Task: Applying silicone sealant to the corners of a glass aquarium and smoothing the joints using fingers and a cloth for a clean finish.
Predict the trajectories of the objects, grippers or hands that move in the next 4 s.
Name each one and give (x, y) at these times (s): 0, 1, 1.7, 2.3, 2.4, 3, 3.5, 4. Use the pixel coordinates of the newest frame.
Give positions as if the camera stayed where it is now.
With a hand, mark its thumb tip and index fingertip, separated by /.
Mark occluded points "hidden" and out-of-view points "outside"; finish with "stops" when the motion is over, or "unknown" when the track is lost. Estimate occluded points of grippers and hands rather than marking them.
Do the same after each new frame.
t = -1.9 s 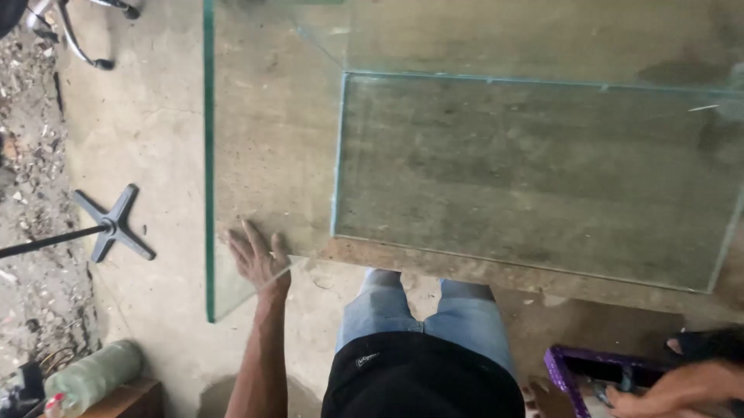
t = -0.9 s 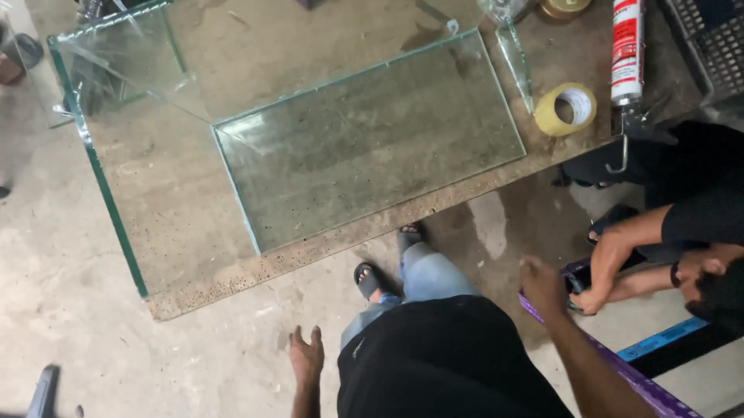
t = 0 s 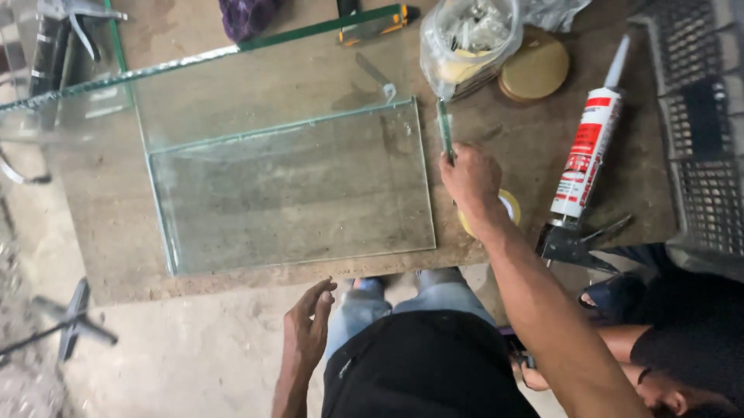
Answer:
small glass pane: (445, 132) (410, 132) stops
left hand: (326, 295)/(331, 282) (419, 127)/(404, 144) (416, 132)/(407, 150) (416, 131)/(405, 148) (416, 131)/(404, 148) (417, 129)/(400, 150) (421, 124)/(401, 150) (415, 130)/(400, 152)
right hand: (445, 154)/(454, 164) (406, 164)/(413, 143) (429, 124)/(423, 97) (432, 123)/(412, 96) (433, 123)/(411, 96) (430, 129)/(421, 85) (433, 134)/(425, 97) (426, 130)/(420, 88)

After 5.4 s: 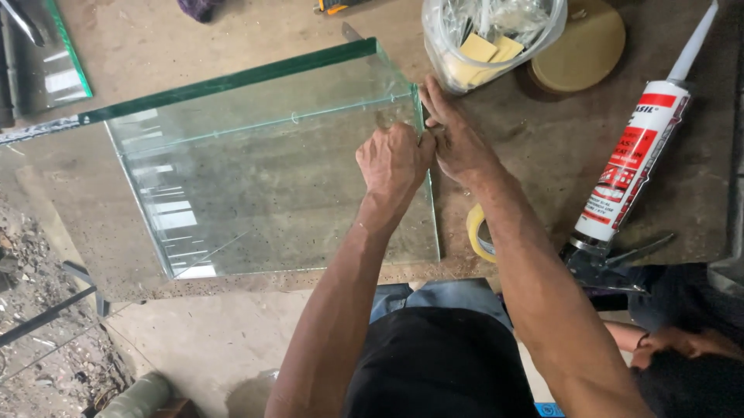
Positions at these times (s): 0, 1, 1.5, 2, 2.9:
small glass pane: (421, 125) (419, 126) (412, 130) (390, 120) (368, 184)
left hand: (421, 138)/(415, 155) (424, 135)/(408, 158) (428, 131)/(410, 153) (424, 134)/(422, 150) (303, 276)/(303, 263)
right hand: (432, 133)/(426, 76) (436, 132)/(430, 76) (437, 128)/(431, 78) (440, 123)/(437, 79) (560, 54)/(558, 61)

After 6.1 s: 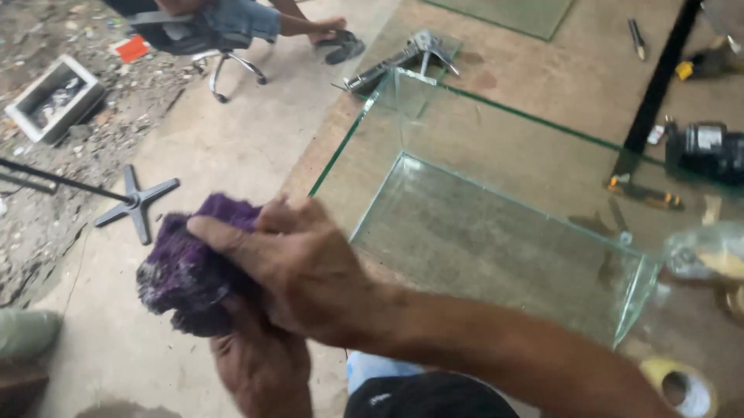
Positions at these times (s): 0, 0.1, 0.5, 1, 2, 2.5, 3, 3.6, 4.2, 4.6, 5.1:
purple cloth: (195, 267) (183, 267) (221, 225) (310, 178) (321, 185) stops
left hand: (286, 302)/(238, 270) (206, 286)/(210, 265) (227, 238)/(228, 226) (320, 202)/(305, 175) (429, 330)/(441, 327) (547, 316)/(542, 296) (396, 158)/(380, 134) (392, 72)/(393, 51) (380, 73)/(393, 49) (373, 73)/(390, 49) (368, 79)/(387, 45)
right hand: (220, 262)/(198, 215) (216, 286)/(196, 223) (246, 294)/(239, 240) (397, 341)/(400, 321) (442, 313)/(433, 280) (538, 282)/(524, 263) (437, 203)/(433, 193) (404, 167)/(408, 164) (402, 139)/(407, 135) (400, 125)/(407, 119) (404, 106)/(411, 92)

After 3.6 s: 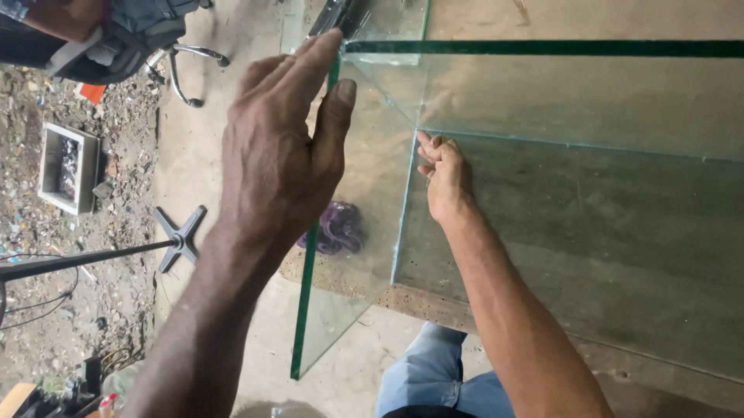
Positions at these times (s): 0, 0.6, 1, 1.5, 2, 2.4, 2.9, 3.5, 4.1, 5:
left hand: (349, 86)/(333, 34) (328, 92)/(331, 30) (316, 100)/(326, 31) (314, 108)/(317, 24) (311, 107)/(307, 20) (314, 106)/(309, 19) (312, 108)/(310, 26) (276, 115)/(256, 45) (342, 332)/(343, 308) (377, 325)/(371, 299)
right hand: (433, 158)/(437, 152) (417, 150)/(423, 142) (406, 142)/(415, 130) (402, 132)/(406, 99) (422, 159)/(430, 149) (421, 136)/(380, 120) (395, 143)/(402, 140) (459, 188)/(457, 180) (431, 164)/(430, 157) (429, 183)/(426, 184)

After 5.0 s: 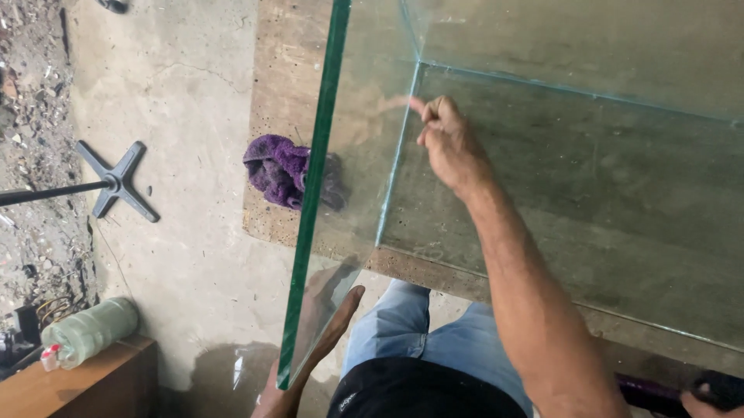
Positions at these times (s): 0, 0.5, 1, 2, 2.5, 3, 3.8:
purple cloth: (291, 173) (291, 173) (291, 173) (291, 173) (316, 298) (534, 373) (528, 320)
left hand: (363, 290)/(354, 260) (357, 269)/(376, 249) (372, 255)/(368, 254) (305, 210)/(253, 190) (287, 297)/(273, 287) (481, 352)/(487, 343) (451, 319)/(443, 306)
right hand: (430, 129)/(427, 130) (416, 211)/(404, 208) (406, 245)/(393, 236) (543, 307)/(549, 281) outside outside (508, 237)/(505, 227)

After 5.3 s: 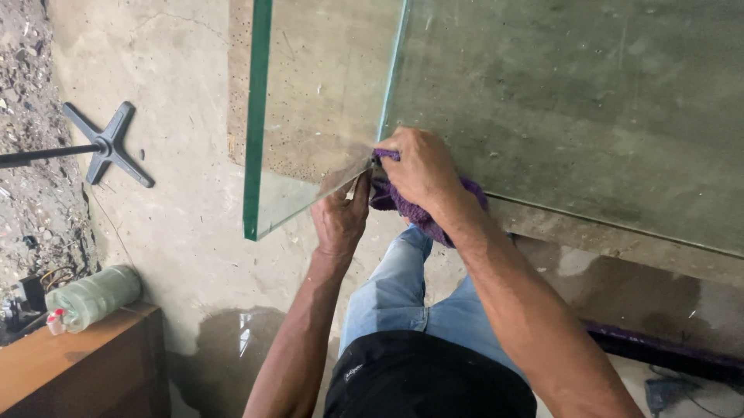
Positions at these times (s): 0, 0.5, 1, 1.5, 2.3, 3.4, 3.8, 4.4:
purple cloth: (421, 204) (431, 248) (438, 269) (464, 253) (455, 228) (422, 122) (450, 186) (457, 246)
left hand: (364, 174)/(364, 168) (353, 167)/(357, 165) (426, 225)/(427, 218) (434, 213)/(439, 212) (448, 205)/(457, 206) (361, 180)/(367, 165) (377, 164)/(374, 162) (341, 172)/(345, 161)
right hand: (385, 155)/(376, 147) (392, 216)/(384, 210) (420, 218)/(414, 224) (472, 242)/(478, 210) (450, 197)/(449, 181) (402, 64)/(403, 52) (384, 153)/(384, 149) (380, 227)/(382, 229)

